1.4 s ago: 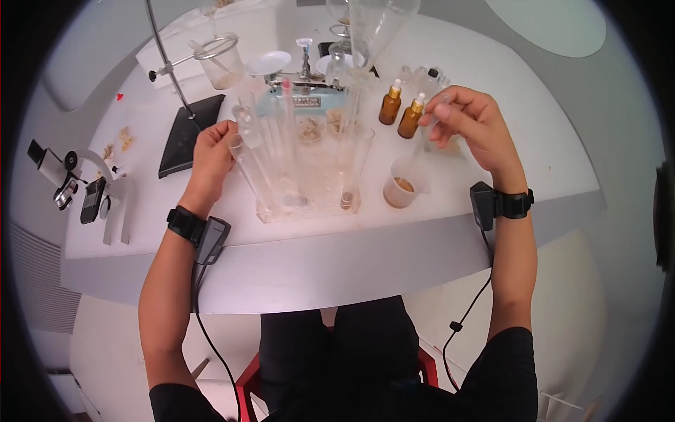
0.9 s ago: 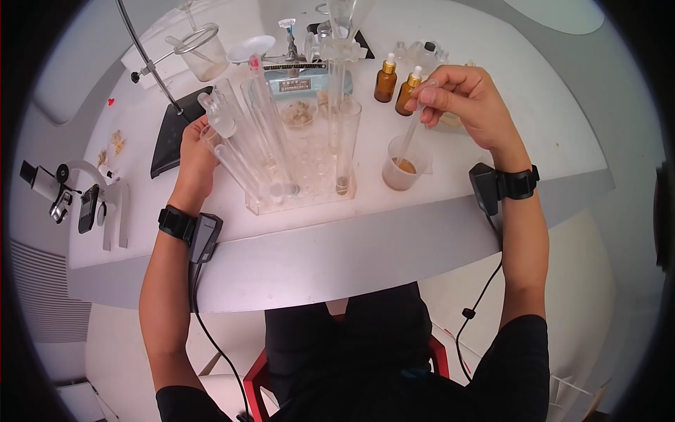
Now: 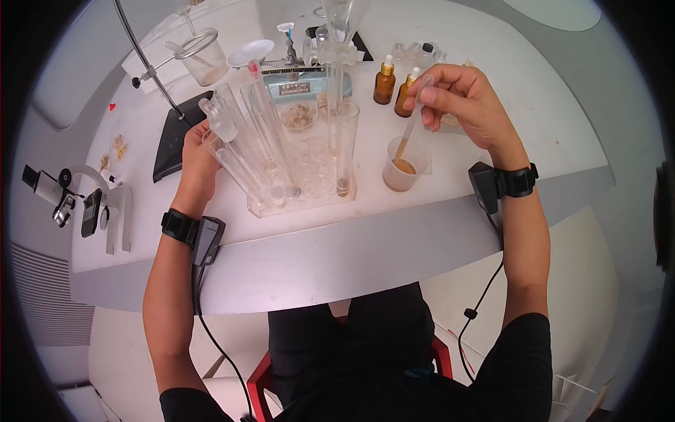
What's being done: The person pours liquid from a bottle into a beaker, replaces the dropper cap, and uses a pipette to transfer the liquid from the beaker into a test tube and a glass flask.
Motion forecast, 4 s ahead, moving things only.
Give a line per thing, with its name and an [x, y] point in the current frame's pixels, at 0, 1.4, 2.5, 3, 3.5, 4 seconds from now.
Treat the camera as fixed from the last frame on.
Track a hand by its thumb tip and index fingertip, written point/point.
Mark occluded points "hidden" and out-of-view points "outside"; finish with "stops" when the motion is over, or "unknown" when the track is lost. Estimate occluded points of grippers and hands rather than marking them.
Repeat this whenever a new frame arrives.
clear plastic pipette: [412, 120] [413, 120] [412, 121] [413, 119] [435, 102] [436, 101]
left hand: [224, 120]/[232, 120] [226, 121]/[233, 120] [224, 122]/[235, 119] [226, 123]/[235, 118] [224, 127]/[236, 119] [226, 114]/[227, 137]
right hand: [424, 93]/[414, 95] [423, 93]/[413, 93] [422, 95]/[411, 93] [422, 93]/[411, 92] [458, 56]/[437, 61] [466, 48]/[444, 51]

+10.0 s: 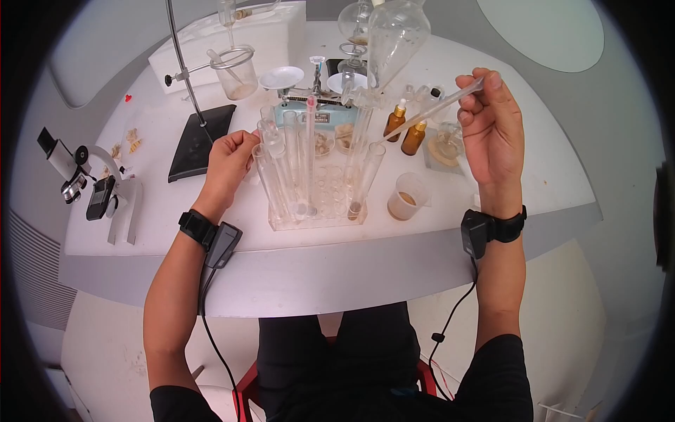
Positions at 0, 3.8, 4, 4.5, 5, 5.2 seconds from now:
clear plastic pipette: hidden [435, 111] [440, 109] [454, 106] [426, 168] [423, 171]
left hand: [257, 132]/[257, 152] [256, 133]/[259, 152] [256, 132]/[260, 150] [256, 134]/[259, 152] [244, 147]/[246, 145] [238, 145]/[241, 148]

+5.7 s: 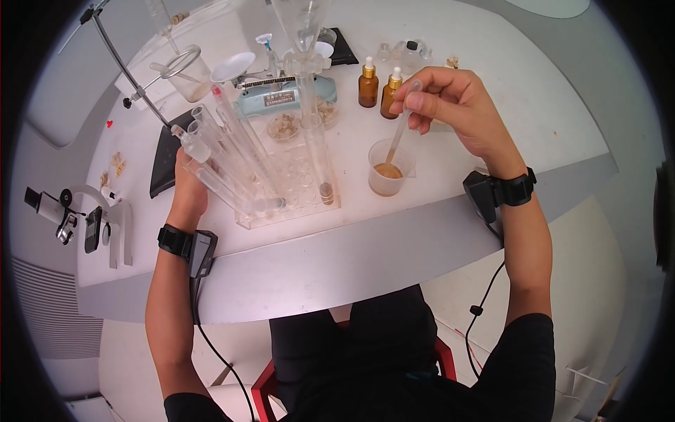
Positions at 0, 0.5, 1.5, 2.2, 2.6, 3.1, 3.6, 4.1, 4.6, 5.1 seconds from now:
clear plastic pipette: [402, 126] [402, 124] [405, 127] [402, 126] [399, 128] [396, 126] [416, 106] [449, 69] [397, 29] [395, 46]
left hand: [203, 143]/[211, 146] [205, 144]/[212, 147] [205, 145]/[210, 145] [206, 143]/[214, 145] [208, 143]/[215, 143] [211, 146]/[214, 142] [213, 144]/[220, 142] [215, 133]/[217, 157] [216, 142]/[215, 155] [216, 130]/[218, 155]
right hand: [410, 97]/[398, 98] [411, 99]/[397, 98] [416, 96]/[400, 88] [416, 95]/[403, 90] [415, 98]/[398, 90] [405, 104]/[389, 102] [438, 56]/[419, 68] [491, 23]/[460, 24] outside outside

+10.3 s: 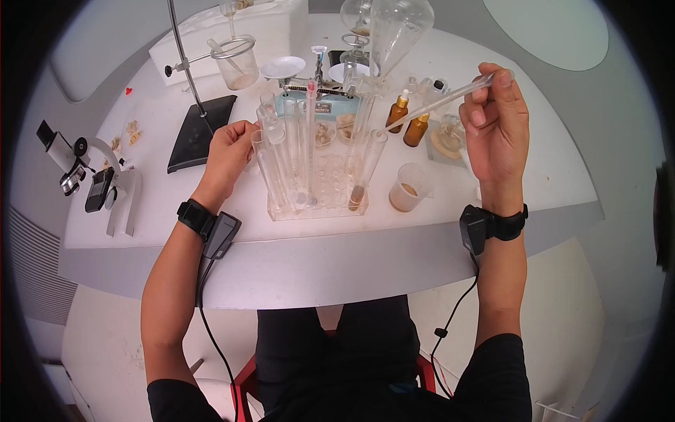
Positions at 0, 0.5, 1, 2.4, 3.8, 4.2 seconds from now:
clear plastic pipette: hidden hidden [439, 101] [422, 160] stops
left hand: [260, 129]/[257, 142] [260, 128]/[257, 143] [261, 129]/[258, 142] [235, 144]/[241, 131] [251, 140]/[253, 141] [251, 140]/[252, 142]

